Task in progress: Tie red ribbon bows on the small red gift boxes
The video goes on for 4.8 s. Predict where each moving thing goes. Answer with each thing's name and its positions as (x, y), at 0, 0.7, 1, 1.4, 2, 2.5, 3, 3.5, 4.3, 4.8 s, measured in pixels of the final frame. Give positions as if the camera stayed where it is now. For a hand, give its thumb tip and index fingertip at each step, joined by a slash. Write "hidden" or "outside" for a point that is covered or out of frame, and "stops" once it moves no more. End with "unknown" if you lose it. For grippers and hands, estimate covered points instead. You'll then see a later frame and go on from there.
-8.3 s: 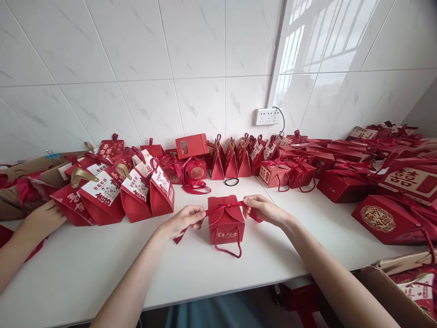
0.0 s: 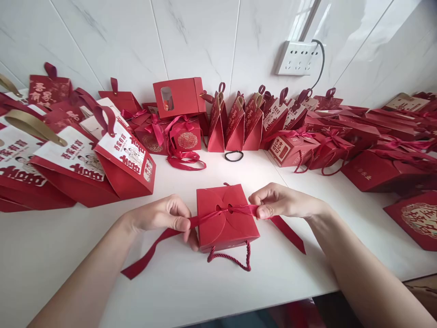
small red gift box with ribbon and rope handle: (226, 218) (223, 230) (222, 229) (222, 226) (223, 226) (221, 226) (222, 228) (222, 229) (217, 226) (216, 226)
left hand: (196, 228)/(190, 250) (188, 226)/(192, 214) (195, 212)/(202, 212) (211, 194)/(202, 207) (217, 191)/(219, 197) (214, 180)/(213, 181) (180, 206)/(194, 221) (203, 202)/(207, 208) (213, 196)/(211, 195) (218, 200)/(215, 214)
right hand: (255, 218)/(268, 218) (216, 198)/(217, 205) (223, 208)/(216, 214) (219, 204)/(239, 193) (219, 200)/(214, 197) (217, 206)/(215, 206) (218, 202)/(218, 203) (216, 202)/(216, 203) (218, 201)/(215, 205) (221, 198)/(221, 200)

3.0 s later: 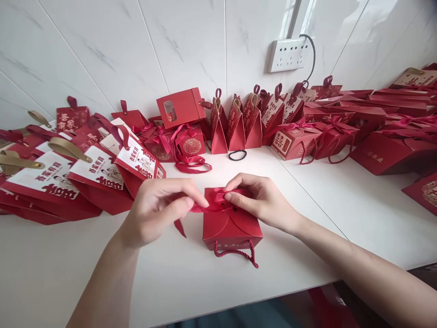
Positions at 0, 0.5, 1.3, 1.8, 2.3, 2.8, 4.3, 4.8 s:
left hand: (190, 200)/(203, 212) (210, 196)/(213, 200) (220, 192)/(218, 191) (224, 194)/(223, 208) (222, 193)/(226, 211) (220, 190)/(216, 201) (211, 198)/(192, 210) (212, 199)/(220, 203)
right hand: (224, 195)/(225, 197) (222, 195)/(223, 197) (224, 195)/(222, 199) (227, 193)/(227, 194) (233, 207)/(231, 206) (233, 200)/(232, 201) (265, 205)/(262, 199) (244, 186)/(252, 191)

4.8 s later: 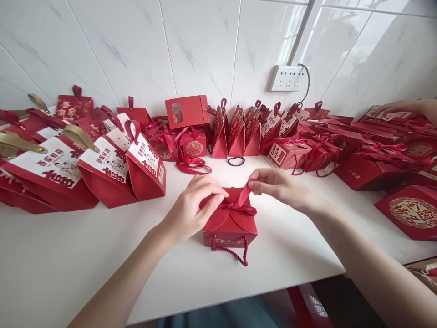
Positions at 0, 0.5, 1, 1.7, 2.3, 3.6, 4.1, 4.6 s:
left hand: (218, 197)/(225, 201) (223, 206)/(235, 199) (220, 202)/(231, 191) (221, 202)/(228, 189) (222, 202)/(228, 190) (210, 202)/(190, 224) (209, 206)/(192, 223) (213, 219)/(206, 218)
right hand: (247, 188)/(253, 194) (242, 169)/(246, 179) (245, 204)/(264, 211) (250, 196)/(261, 199) (244, 197)/(260, 209) (246, 206)/(265, 210) (250, 206)/(266, 207) (251, 177)/(252, 193)

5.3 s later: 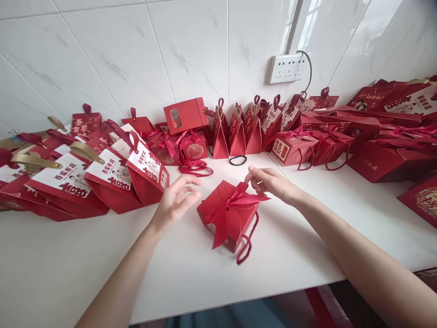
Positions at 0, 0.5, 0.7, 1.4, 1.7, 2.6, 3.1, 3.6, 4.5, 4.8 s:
small red gift box with ribbon and rope handle: (229, 215) (228, 216) (229, 216) (229, 216) (229, 216) (226, 228) (231, 227) stops
left hand: (199, 190)/(200, 186) (212, 210)/(221, 192) (208, 198)/(215, 194) (208, 212)/(213, 210) (198, 219)/(213, 211) (219, 223)/(219, 220) (212, 209)/(213, 209) (210, 207)/(212, 205) (206, 205)/(208, 204) (208, 207)/(208, 208)
right hand: (247, 166)/(245, 185) (239, 189)/(244, 196) (239, 187)/(244, 196) (240, 190)/(248, 198) (244, 178)/(247, 181) (240, 232)/(228, 231) (246, 213)/(239, 218) (239, 197)/(239, 205) (242, 202)/(241, 211) (244, 205)/(243, 215)

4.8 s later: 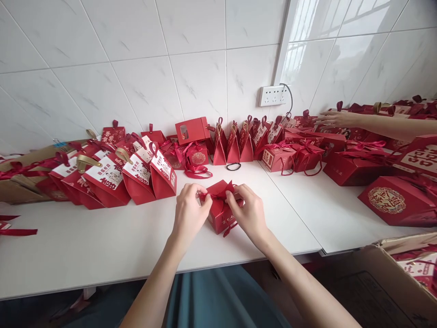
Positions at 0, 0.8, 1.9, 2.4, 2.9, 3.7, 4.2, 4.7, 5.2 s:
left hand: (206, 195)/(206, 195) (203, 206)/(208, 205) (217, 194)/(219, 195) (220, 199)/(219, 196) (214, 195)/(214, 187) (200, 197)/(198, 204) (204, 207)/(195, 207) (164, 201)/(165, 208) (207, 206)/(207, 209)
right hand: (230, 192)/(230, 199) (227, 212)/(220, 212) (232, 219)/(222, 219) (241, 191)/(244, 203) (257, 185)/(254, 197) (220, 194)/(231, 197) (227, 201)/(237, 202) (250, 162)/(260, 171) (247, 159)/(240, 161)

